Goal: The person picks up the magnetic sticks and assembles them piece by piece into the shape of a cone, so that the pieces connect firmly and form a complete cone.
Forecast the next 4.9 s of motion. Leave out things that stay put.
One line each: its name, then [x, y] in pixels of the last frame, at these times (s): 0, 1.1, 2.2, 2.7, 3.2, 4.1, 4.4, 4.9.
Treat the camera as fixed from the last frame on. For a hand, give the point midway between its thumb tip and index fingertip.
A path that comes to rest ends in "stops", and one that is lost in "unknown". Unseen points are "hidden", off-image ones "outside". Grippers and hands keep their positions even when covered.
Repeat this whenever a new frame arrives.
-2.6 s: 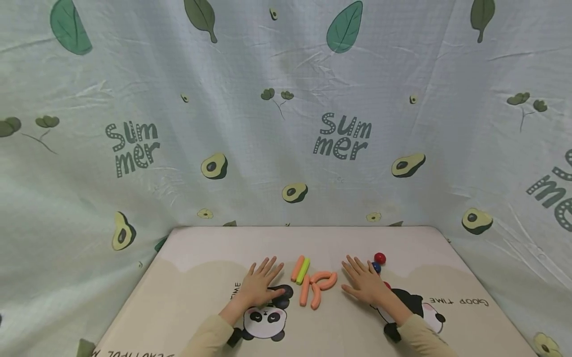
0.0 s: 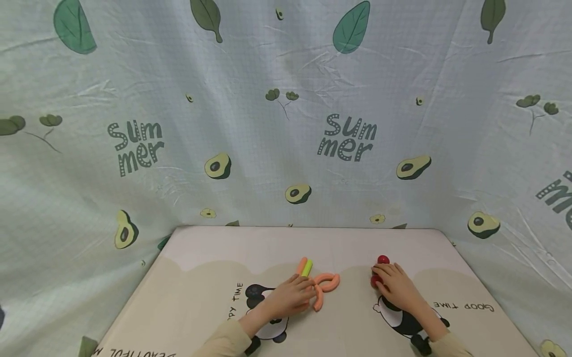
curved orange magnetic stick: [320, 298] [321, 300] [316, 308] [318, 310] [318, 311] [319, 305] stops

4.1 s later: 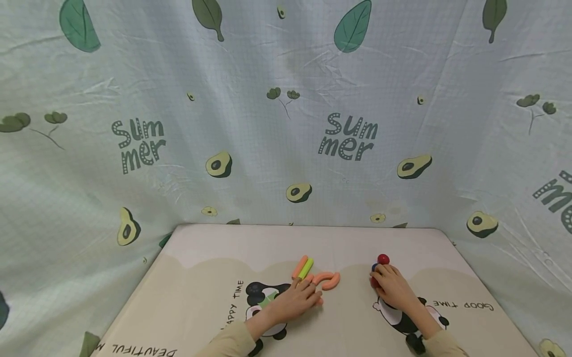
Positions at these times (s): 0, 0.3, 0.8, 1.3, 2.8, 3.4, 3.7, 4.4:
red magnetic ball: [374, 281] [374, 281] [373, 281] [369, 280] [346, 294] [341, 296] [337, 299] [338, 304]
left hand: [315, 299] [315, 300] [316, 300] [319, 299] [322, 302] [322, 302] [322, 304] [322, 308]
right hand: [370, 281] [370, 281] [368, 280] [363, 281] [340, 295] [335, 297] [331, 300] [330, 306]

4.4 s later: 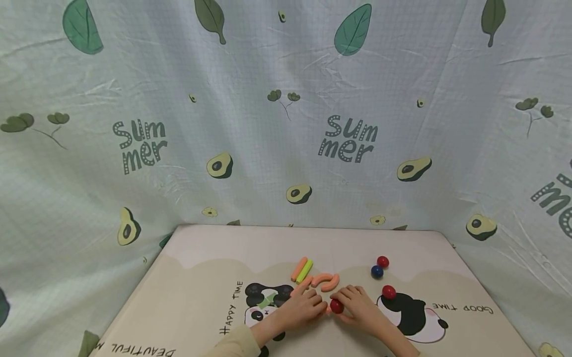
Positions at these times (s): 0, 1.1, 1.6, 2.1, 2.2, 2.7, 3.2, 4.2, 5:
red magnetic ball: [337, 305] [330, 320] stops
left hand: [320, 310] [316, 315] [316, 315] [316, 314] [318, 315] [327, 319] stops
right hand: [329, 307] [329, 320] [329, 318] [335, 303] [336, 300] [337, 288] [334, 284] [329, 287] [333, 290]

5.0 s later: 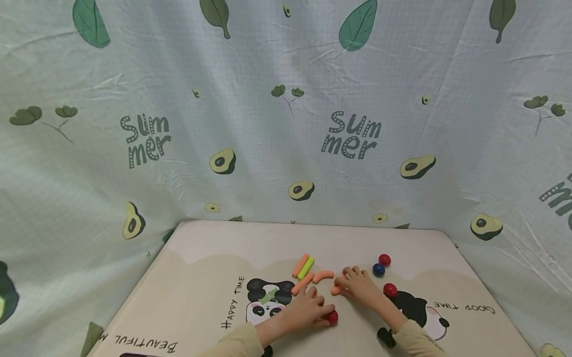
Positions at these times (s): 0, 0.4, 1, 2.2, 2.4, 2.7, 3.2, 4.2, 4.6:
curved orange magnetic stick: [338, 290] [339, 291] [341, 295] [344, 309] [343, 312] [343, 316] stops
right hand: [334, 287] [336, 289] [338, 293] [339, 309] [338, 311] [336, 314] [338, 314] [344, 311] [351, 305]

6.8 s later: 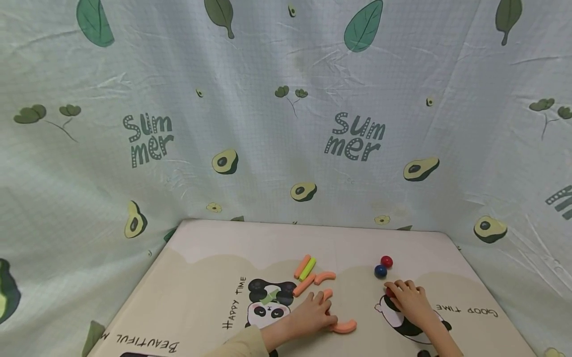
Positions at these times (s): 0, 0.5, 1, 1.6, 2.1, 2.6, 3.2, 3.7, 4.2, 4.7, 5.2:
red magnetic ball: [390, 292] [390, 292] [388, 294] [383, 297] [379, 299] [371, 303] [364, 306] [360, 307] [355, 311] stops
left hand: [330, 324] [331, 325] [330, 324] [330, 325] [330, 324] [330, 323] [328, 321] [328, 322] [328, 321] [327, 320] [325, 314]
right hand: [384, 293] [384, 292] [382, 293] [377, 295] [371, 298] [364, 302] [357, 307] [353, 307] [349, 311] [349, 313] [351, 315]

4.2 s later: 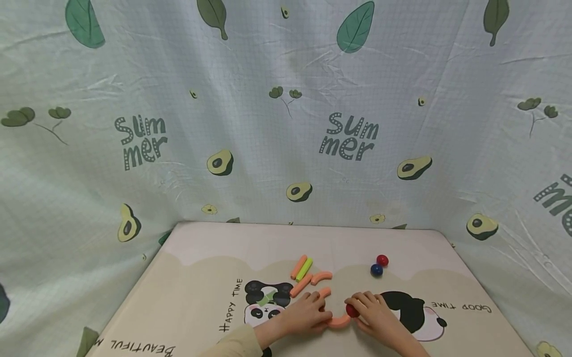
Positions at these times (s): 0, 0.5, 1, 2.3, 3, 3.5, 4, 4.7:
left hand: [325, 321] [324, 320] [322, 313] [322, 313] [323, 311] stops
right hand: [346, 310] [346, 312] [348, 315] [350, 308] [362, 285] [371, 271] stops

